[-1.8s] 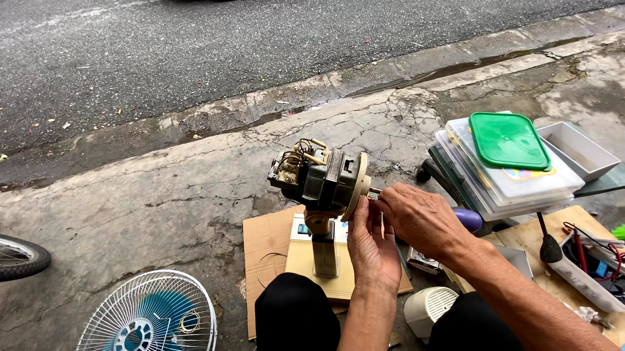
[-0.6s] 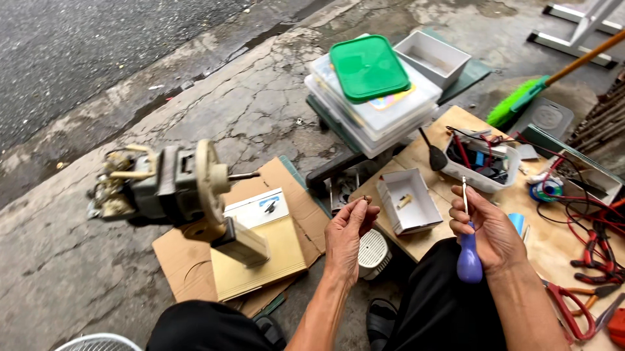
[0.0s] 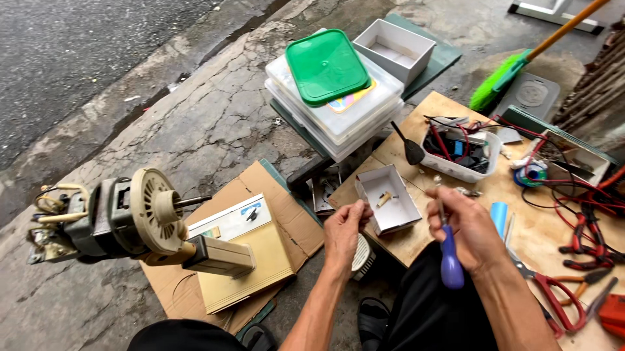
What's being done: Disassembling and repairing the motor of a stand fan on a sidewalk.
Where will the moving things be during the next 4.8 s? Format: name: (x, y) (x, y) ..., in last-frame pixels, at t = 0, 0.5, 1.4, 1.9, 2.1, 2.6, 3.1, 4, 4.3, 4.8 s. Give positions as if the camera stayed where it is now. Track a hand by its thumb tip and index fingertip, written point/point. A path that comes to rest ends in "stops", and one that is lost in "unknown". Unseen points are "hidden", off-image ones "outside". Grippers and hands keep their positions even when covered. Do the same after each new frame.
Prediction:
cream stand fan with exposed motor: (161, 239) (161, 239) (165, 231) (165, 228) (164, 227) (166, 224) (165, 219) (160, 215) (159, 215) (154, 213)
purple-handled screwdriver: (448, 244) (295, 250) (231, 181) (232, 184) (232, 184) (233, 185) (232, 179) (224, 183) (221, 177) (237, 186)
left hand: (362, 205)/(369, 205) (245, 224)/(264, 218) (159, 198)/(132, 170) (150, 200)/(124, 173) (149, 201)/(124, 173) (150, 202)/(125, 174) (153, 202)/(130, 174) (149, 203)/(128, 172) (148, 208)/(130, 176) (145, 206)/(126, 174)
right hand: (439, 192)/(425, 193) (294, 254)/(288, 260) (237, 182)/(226, 182) (239, 184)/(229, 183) (243, 183)/(231, 183) (241, 182)/(230, 186) (235, 177)/(230, 179) (223, 184)/(223, 173) (222, 183)/(231, 175) (255, 167)/(250, 184)

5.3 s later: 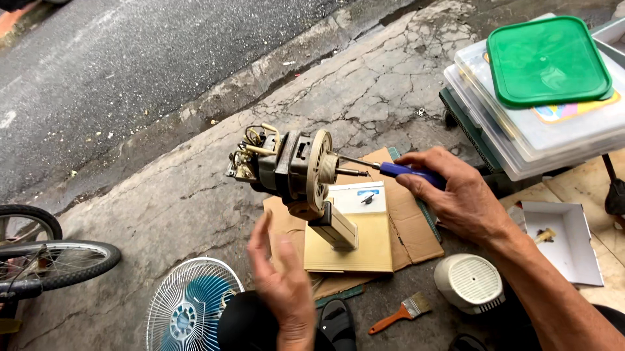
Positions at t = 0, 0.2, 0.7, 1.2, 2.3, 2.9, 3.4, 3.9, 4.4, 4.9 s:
cream stand fan with exposed motor: (309, 193) (310, 193) (314, 201) (301, 198) (312, 179) (319, 197) (308, 218) (329, 205) (342, 193) (344, 191)
purple-handled screwdriver: (389, 169) (388, 169) (394, 190) (366, 217) (426, 156) (423, 198) (403, 260) (398, 227) (400, 212) (396, 216)
left hand: (305, 229)/(283, 208) (329, 218)/(294, 214) (333, 201)/(306, 193) (334, 192)/(328, 168) (332, 188)/(314, 195) (339, 209)/(333, 203) (278, 222)/(263, 188) (323, 185)/(313, 162) (326, 179)/(319, 158) (326, 179)/(320, 158)
right hand: (404, 182)/(399, 164) (403, 180)/(397, 166) (403, 196)/(396, 183) (370, 223)/(362, 214) (432, 161)/(427, 160) (424, 215)/(419, 202) (410, 280)/(406, 254) (404, 237)/(397, 218) (406, 219)/(395, 205) (395, 211)/(379, 218)

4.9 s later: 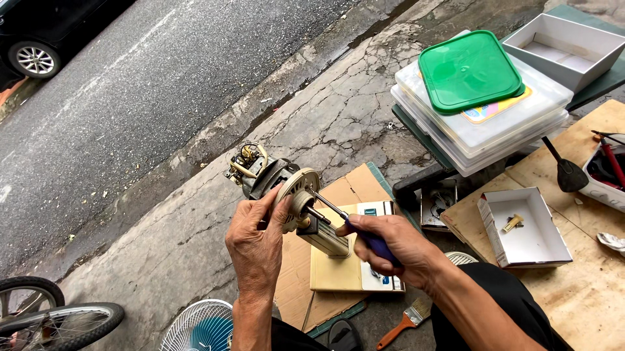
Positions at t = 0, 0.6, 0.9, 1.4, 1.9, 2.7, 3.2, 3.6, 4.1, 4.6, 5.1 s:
cream stand fan with exposed motor: (303, 210) (300, 210) (289, 212) (281, 212) (282, 212) (277, 217) stops
purple-handled screwdriver: (355, 224) (358, 208) (340, 201) (328, 189) (327, 187) (377, 210) (377, 215) (376, 220) (371, 214) (382, 225) (325, 193)
right hand: (353, 220)/(342, 229) (349, 219)/(362, 210) (336, 203)/(343, 212) (326, 187)/(330, 193) (321, 190)/(333, 192) (323, 192)/(333, 197) (323, 195)/(333, 203) (313, 194)/(329, 196) (318, 196)/(334, 195) (317, 196)/(337, 194) (323, 198)/(338, 194)

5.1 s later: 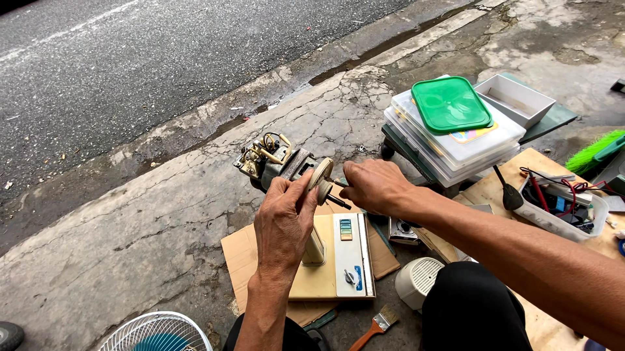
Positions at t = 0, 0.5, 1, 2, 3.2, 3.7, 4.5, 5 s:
purple-handled screwdriver: (344, 184) (343, 185) (396, 218) (337, 183) (344, 185) (340, 183) stops
right hand: (343, 188)/(354, 187) (341, 189)/(354, 187) (343, 190)/(354, 188) (336, 187)/(346, 177) (346, 188)/(357, 194) (343, 179)/(346, 194) (340, 186)/(349, 188) (340, 187)/(346, 189)

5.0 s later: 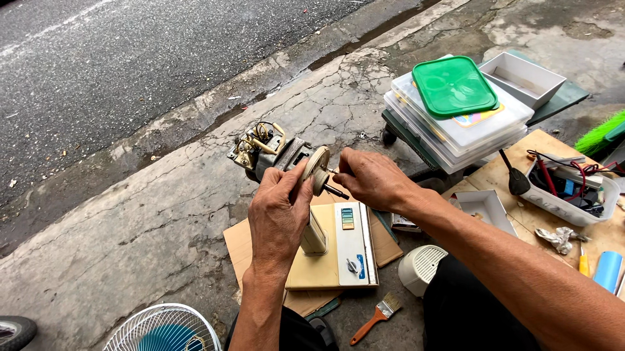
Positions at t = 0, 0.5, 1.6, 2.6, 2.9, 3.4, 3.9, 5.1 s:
purple-handled screwdriver: (335, 173) (332, 172) (371, 206) (368, 208) (368, 208) (368, 209) (367, 208) (481, 243)
right hand: (339, 176)/(344, 178) (335, 176)/(338, 176) (325, 169)/(330, 175) (326, 171)/(331, 173) (326, 171)/(332, 172) (326, 172)/(330, 171) (325, 170)/(330, 171) (430, 179)/(428, 194)

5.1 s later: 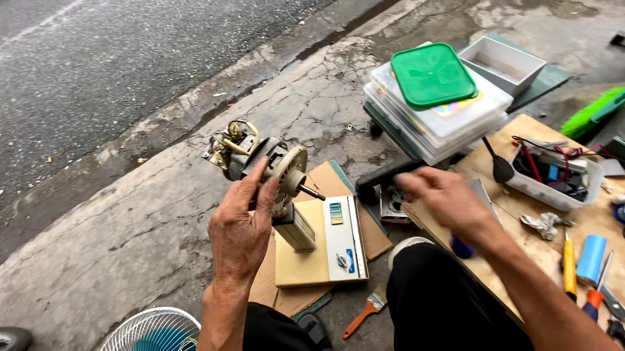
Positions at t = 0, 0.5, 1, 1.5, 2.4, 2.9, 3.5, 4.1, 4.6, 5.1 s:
cream stand fan with exposed motor: (283, 193) (275, 199) (272, 201) (266, 202) (269, 200) (266, 199) (264, 199) (266, 198) (276, 185) (269, 181)
purple-handled screwdriver: (457, 239) (418, 234) (380, 229) (389, 310) (370, 299) (311, 214) (302, 209) (322, 195) (314, 157) (297, 156)
left hand: (273, 183)/(268, 162) (253, 165)/(195, 171) (262, 160)/(197, 173) (215, 163)/(198, 180) (212, 154)/(231, 166) (212, 154)/(225, 167) (208, 154)/(222, 167) (213, 153)/(227, 168) (217, 149)/(232, 162) (207, 157)/(231, 167)
right hand: (405, 175)/(405, 190) (287, 197)/(299, 167) (341, 166)/(332, 177) (358, 251)/(352, 264) (352, 287)/(359, 290) (311, 224)/(301, 206) (301, 215)/(293, 199) (322, 202)/(315, 190) (300, 161)/(300, 160) (280, 158)/(280, 160)

